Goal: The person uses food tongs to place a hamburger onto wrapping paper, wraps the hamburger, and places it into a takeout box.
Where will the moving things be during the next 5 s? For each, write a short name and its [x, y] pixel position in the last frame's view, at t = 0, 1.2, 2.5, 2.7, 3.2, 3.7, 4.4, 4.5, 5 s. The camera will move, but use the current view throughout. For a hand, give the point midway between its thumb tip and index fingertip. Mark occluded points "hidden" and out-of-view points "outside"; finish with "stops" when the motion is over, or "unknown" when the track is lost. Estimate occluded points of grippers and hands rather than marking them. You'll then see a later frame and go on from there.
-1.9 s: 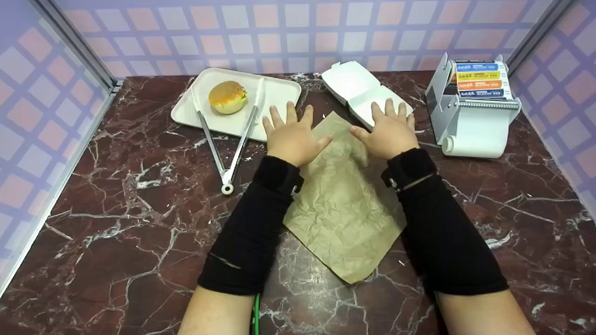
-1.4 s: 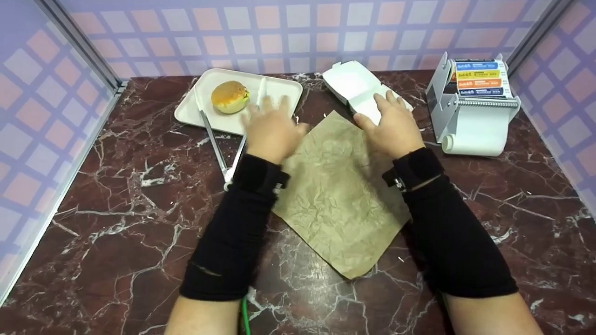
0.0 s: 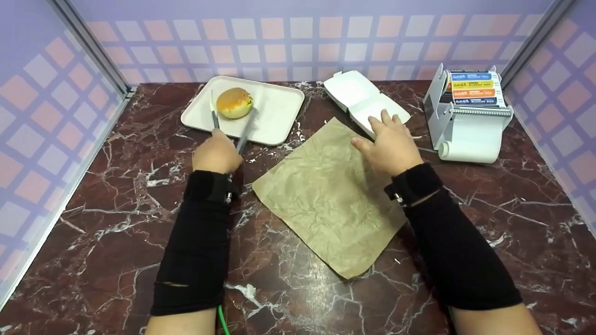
metal tongs with white tips: [231, 132] [332, 110] [333, 109] [322, 113] [309, 121] [268, 140] [276, 134] [284, 130] [337, 121]
hamburger: [234, 102] [234, 102] [239, 117] [240, 119] [234, 126] [233, 124] [244, 111] [248, 106] [299, 89]
white rectangular tray: [243, 110] [243, 110] [246, 122] [247, 124] [243, 128] [244, 125] [243, 125] [244, 125] [231, 114]
left hand: [224, 144] [324, 145] [244, 143] [215, 147] [210, 162] [216, 162] [215, 163] [215, 163] [210, 150]
right hand: [358, 125] [330, 131] [333, 133] [329, 135] [320, 149] [288, 160] [295, 154] [301, 150] [350, 145]

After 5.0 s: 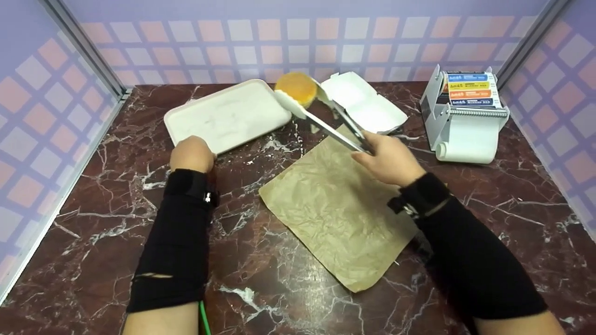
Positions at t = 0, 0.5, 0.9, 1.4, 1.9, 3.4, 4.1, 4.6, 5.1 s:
metal tongs with white tips: [335, 122] [359, 121] [362, 130] [370, 159] [376, 168] [332, 123] [260, 116] [214, 129] [213, 132]
hamburger: [296, 90] [323, 87] [319, 97] [319, 143] [321, 156] [325, 158] stops
brown wrapping paper: [345, 205] [351, 203] [322, 185] [317, 176] stops
left hand: [207, 152] [314, 197] [289, 183] [289, 171] [289, 171] [326, 144] [244, 120] [199, 137] [203, 144]
right hand: [349, 146] [375, 141] [380, 145] [393, 164] [399, 171] [341, 156] [327, 169] [332, 178] [348, 174]

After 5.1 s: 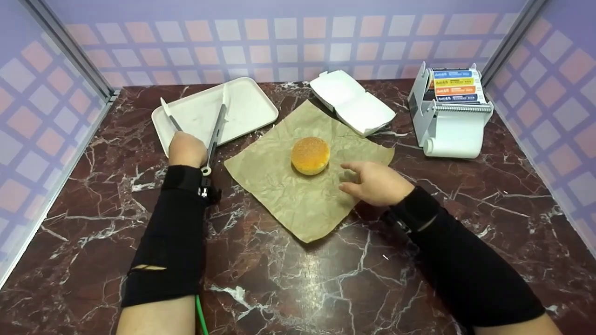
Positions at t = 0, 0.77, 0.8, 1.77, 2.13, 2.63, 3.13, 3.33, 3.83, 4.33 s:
hamburger: [310, 155] [310, 155] [310, 155] [316, 170] [318, 172] [318, 172] [318, 172] [318, 172] [318, 172] [318, 161]
brown wrapping paper: [309, 171] [309, 171] [309, 171] [315, 186] [317, 188] [314, 190] [317, 187] [318, 187] [318, 185] [317, 182]
left hand: [192, 145] [210, 123] [215, 122] [287, 194] [288, 196] [289, 196] [289, 193] [289, 193] [291, 192] [292, 180]
right hand: [337, 171] [341, 179] [342, 179] [352, 158] [353, 145] [340, 135] unknown

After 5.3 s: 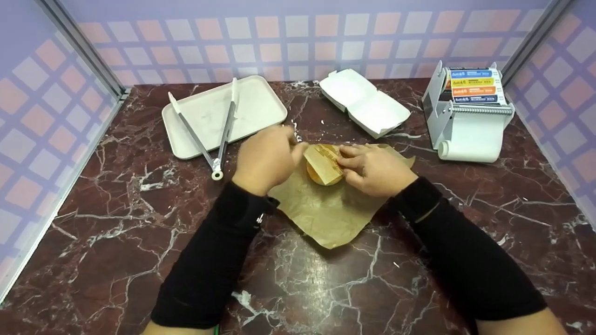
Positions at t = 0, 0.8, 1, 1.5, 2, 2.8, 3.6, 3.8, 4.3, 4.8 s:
brown wrapping paper: [328, 188] [329, 189] [329, 189] [331, 189] [331, 190] [328, 188] [326, 181] [326, 181] [327, 174] [329, 172]
left hand: [301, 151] [329, 165] [328, 166] [335, 171] [335, 169] [326, 165] [322, 159] [322, 160] [321, 165] [324, 157]
right hand: [336, 163] [338, 165] [351, 157] [371, 148] [375, 148] [339, 169] [338, 211] [336, 212] [336, 199] [343, 177]

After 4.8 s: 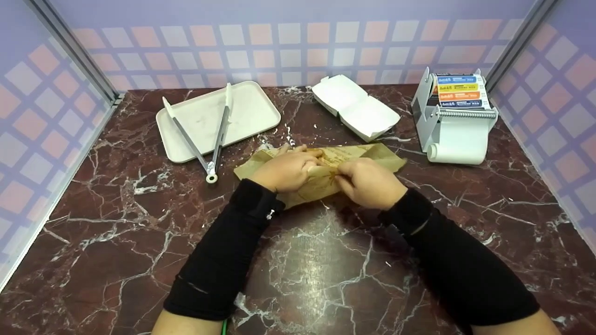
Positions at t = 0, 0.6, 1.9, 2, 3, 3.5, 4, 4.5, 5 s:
left hand: [317, 159] [316, 179] [325, 146] [325, 146] [323, 169] [323, 166] [322, 165] [316, 165] [287, 155]
right hand: [336, 178] [342, 167] [339, 150] [333, 154] [328, 166] [317, 167] stops

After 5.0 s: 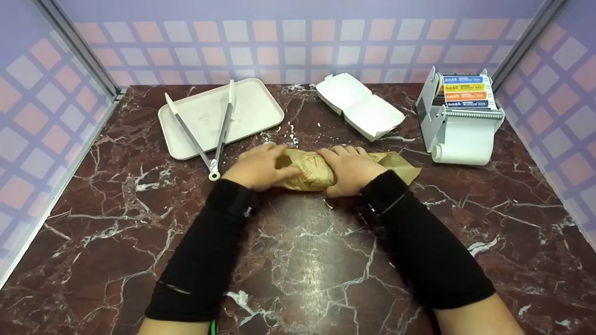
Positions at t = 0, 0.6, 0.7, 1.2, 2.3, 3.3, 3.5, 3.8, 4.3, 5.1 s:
brown wrapping paper: [317, 170] [311, 171] [311, 171] [310, 169] [320, 165] [337, 167] [341, 165] [340, 167] [343, 172] [342, 174]
left hand: [291, 153] [255, 165] [254, 166] [262, 149] [309, 132] [326, 150] [327, 152] [328, 156] [327, 157] [329, 167]
right hand: [316, 168] [312, 156] [312, 156] [312, 157] [315, 155] [314, 173] [315, 169] [323, 167] [339, 158] [347, 160]

